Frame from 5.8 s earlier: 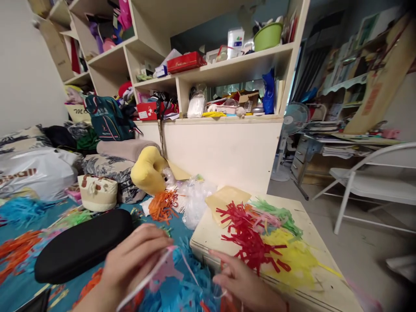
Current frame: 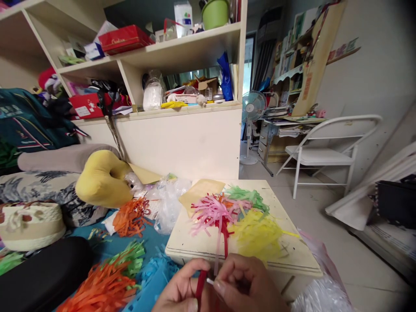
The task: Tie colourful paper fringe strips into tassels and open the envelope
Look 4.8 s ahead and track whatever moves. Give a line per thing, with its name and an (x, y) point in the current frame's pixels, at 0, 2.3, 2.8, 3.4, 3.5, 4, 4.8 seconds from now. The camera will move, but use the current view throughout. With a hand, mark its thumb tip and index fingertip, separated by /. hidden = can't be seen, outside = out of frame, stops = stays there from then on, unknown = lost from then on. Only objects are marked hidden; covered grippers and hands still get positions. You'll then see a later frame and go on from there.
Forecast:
pink paper tassel: (211, 212) (230, 207) (196, 278) (194, 288) (194, 288) (210, 282) (159, 294)
red paper tassel: (202, 288) (150, 271) stops
red paper tassel: (224, 227) (224, 227) (222, 285) hidden hidden hidden hidden
white ribbon string: (211, 282) hidden (212, 244) (211, 252) (212, 253) (247, 295) hidden
left hand: (195, 302)/(209, 270) (221, 203)/(221, 202) (206, 251)/(213, 234) (206, 261)/(208, 246) (208, 260)/(210, 247) (217, 254)/(231, 248) unknown
right hand: (216, 281)/(222, 290) (265, 247)/(264, 263) (220, 245)/(220, 259) (215, 258)/(217, 274) (216, 257)/(218, 274) (229, 252)/(225, 259) unknown

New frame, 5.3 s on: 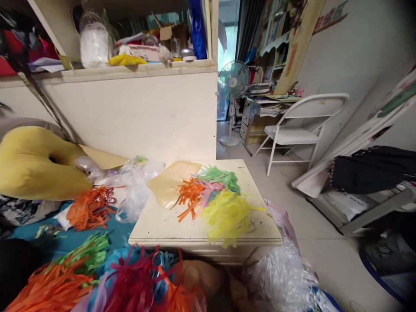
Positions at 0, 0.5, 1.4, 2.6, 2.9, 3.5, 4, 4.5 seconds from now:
red paper tassel: (133, 282) (251, 261) (186, 184) stops
yellow paper tassel: (226, 217) (226, 217) (229, 212) (152, 305) outside (158, 311) (162, 305) (171, 307)

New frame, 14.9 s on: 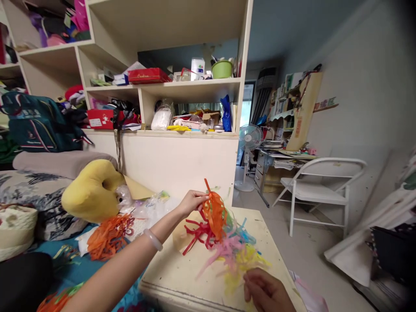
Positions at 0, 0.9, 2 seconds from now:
orange paper tassel: (214, 213) (218, 256) (222, 291)
green paper tassel: (226, 221) (202, 263) (199, 305)
left hand: (212, 197)/(211, 202) (218, 230)/(214, 227) (217, 261)/(228, 237)
right hand: (243, 269)/(239, 265) (224, 235)/(221, 224) (229, 249)/(224, 246)

